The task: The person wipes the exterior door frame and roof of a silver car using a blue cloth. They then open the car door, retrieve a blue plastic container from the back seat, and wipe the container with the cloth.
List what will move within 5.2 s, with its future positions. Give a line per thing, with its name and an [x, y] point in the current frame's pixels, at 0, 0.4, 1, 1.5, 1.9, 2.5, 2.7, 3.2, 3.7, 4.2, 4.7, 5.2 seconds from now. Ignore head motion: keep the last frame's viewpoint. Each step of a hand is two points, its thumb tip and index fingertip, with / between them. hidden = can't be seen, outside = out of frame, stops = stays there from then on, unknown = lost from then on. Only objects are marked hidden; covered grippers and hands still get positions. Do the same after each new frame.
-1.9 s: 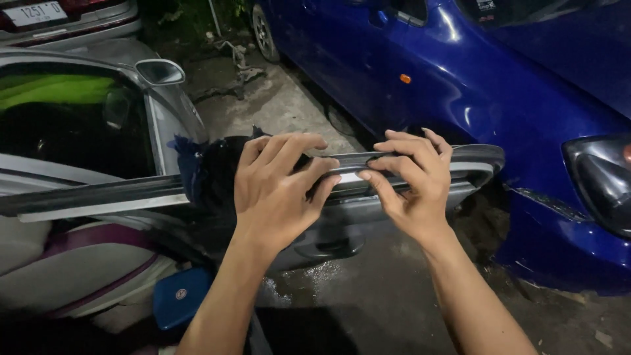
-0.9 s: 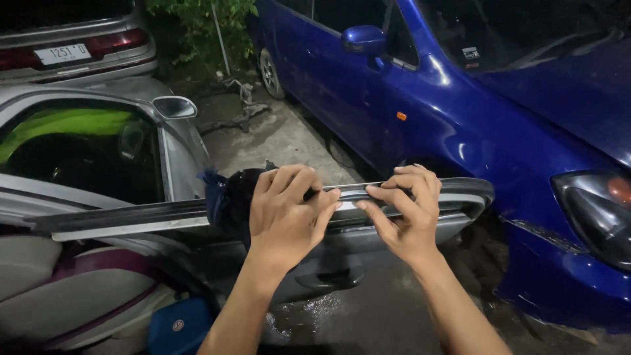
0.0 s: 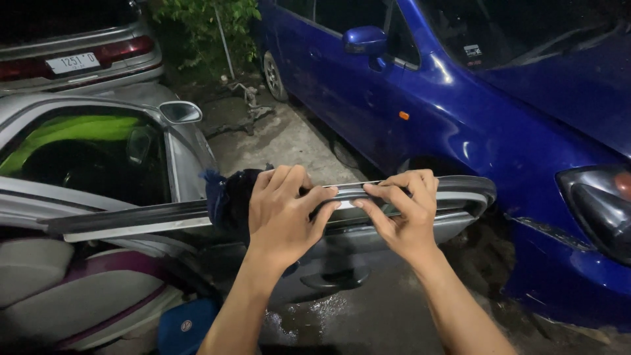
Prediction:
left hand: [336, 200]/[327, 200] [336, 199]/[326, 201] [364, 194]/[362, 191] [371, 195]/[369, 190] [388, 196]/[377, 197] [406, 190]/[399, 191] [410, 193]/[412, 184] [413, 193]/[412, 185] [420, 189]/[417, 191] [422, 190]/[422, 189] [432, 191]/[433, 188] [432, 190]/[434, 187]
right hand: [358, 197]/[364, 187] [369, 196]/[378, 187] [386, 194]/[393, 186] [399, 194]/[408, 184] [406, 194]/[415, 182] [423, 192]/[432, 182] [422, 189]/[429, 186] [431, 190]/[438, 186] [436, 192]/[444, 183] [440, 195]/[450, 182] [441, 194]/[450, 187] [443, 192]/[451, 187]

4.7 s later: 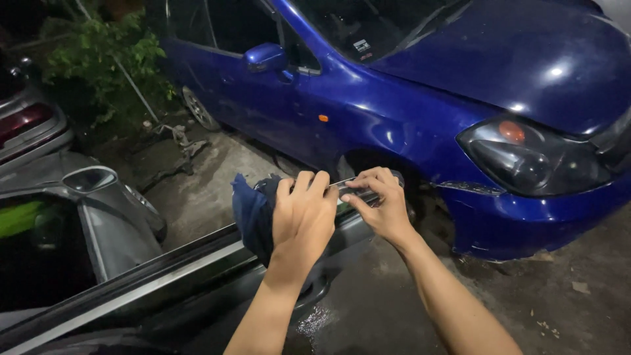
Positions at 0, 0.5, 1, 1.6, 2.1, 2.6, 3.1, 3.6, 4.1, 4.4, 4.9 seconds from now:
left hand: [331, 197]/[332, 194] [333, 195]/[334, 191] [336, 186]/[334, 193] [364, 184]/[359, 187] [367, 183]/[363, 193] [371, 188]/[370, 190] [380, 193]/[377, 190] [386, 189]/[384, 188] [394, 188]/[392, 187] [398, 188]/[395, 188] [398, 187]/[397, 189]
right hand: [343, 196]/[348, 187] [346, 193]/[350, 186] [356, 190]/[360, 182] [363, 190]/[367, 180] [373, 191]/[376, 177] [384, 185]/[386, 174] [388, 191]/[391, 180] [391, 191]/[395, 184] [392, 191]/[395, 184] [399, 192]/[399, 183] [398, 192]/[397, 188]

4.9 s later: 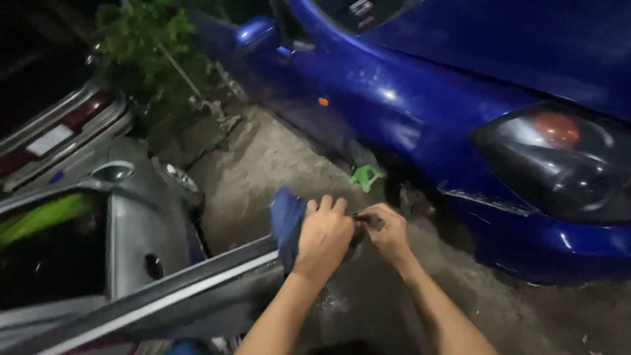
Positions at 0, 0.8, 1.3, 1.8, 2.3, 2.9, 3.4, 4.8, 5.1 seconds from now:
dark blue cloth: [287, 223] [220, 241] outside outside outside outside outside outside outside
left hand: [342, 224]/[341, 227] [323, 229]/[318, 223] [99, 339]/[114, 330] outside outside outside outside outside outside
right hand: [360, 220]/[358, 215] [341, 230]/[342, 225] [179, 287]/[168, 288] [22, 348]/[26, 281] [32, 348]/[44, 269] [49, 343]/[64, 271] [59, 337]/[73, 270] [81, 331]/[87, 263] [92, 323]/[77, 269]

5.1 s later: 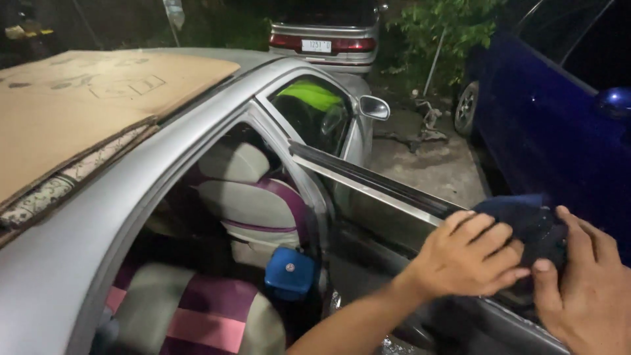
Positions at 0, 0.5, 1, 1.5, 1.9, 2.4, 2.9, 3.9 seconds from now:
dark blue cloth: [523, 227] [298, 147] [301, 152] [378, 197] [450, 223] [503, 247] [596, 299] outside
left hand: [525, 271]/[510, 248] [295, 160]/[289, 159] [297, 167]/[289, 159] [364, 208]/[365, 211] [446, 248]/[436, 236] [506, 271]/[483, 257] [578, 312]/[579, 304] outside
right hand: [537, 261]/[562, 211] [529, 262]/[561, 206] [533, 268]/[566, 208] [556, 279]/[579, 214] outside outside outside outside

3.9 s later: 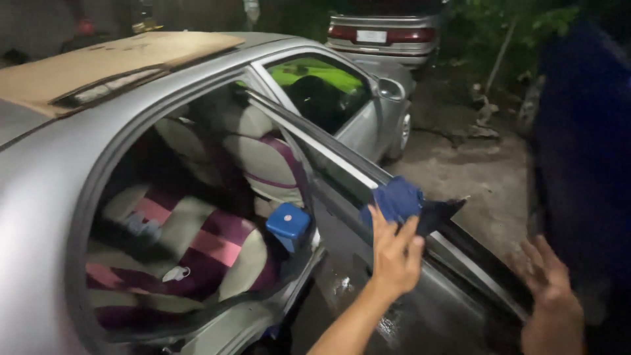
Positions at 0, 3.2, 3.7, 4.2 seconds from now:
dark blue cloth: [409, 205] [334, 124] [275, 103] [267, 95]
left hand: [417, 237]/[418, 218] [339, 151]/[351, 132] [303, 121]/[307, 118] [284, 100]/[283, 106]

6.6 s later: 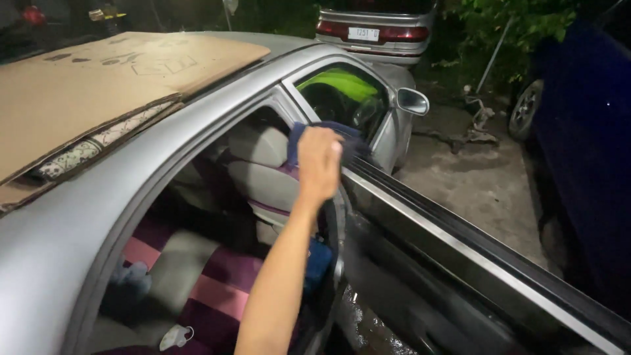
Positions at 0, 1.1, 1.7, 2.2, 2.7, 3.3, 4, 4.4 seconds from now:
dark blue cloth: [330, 141] [367, 171] [163, 184] [124, 201] [63, 261] [8, 300] [30, 301] [31, 298]
left hand: [341, 147]/[348, 142] [373, 173]/[375, 171] [80, 206]/[82, 194] [13, 239]/[10, 228] outside outside outside outside

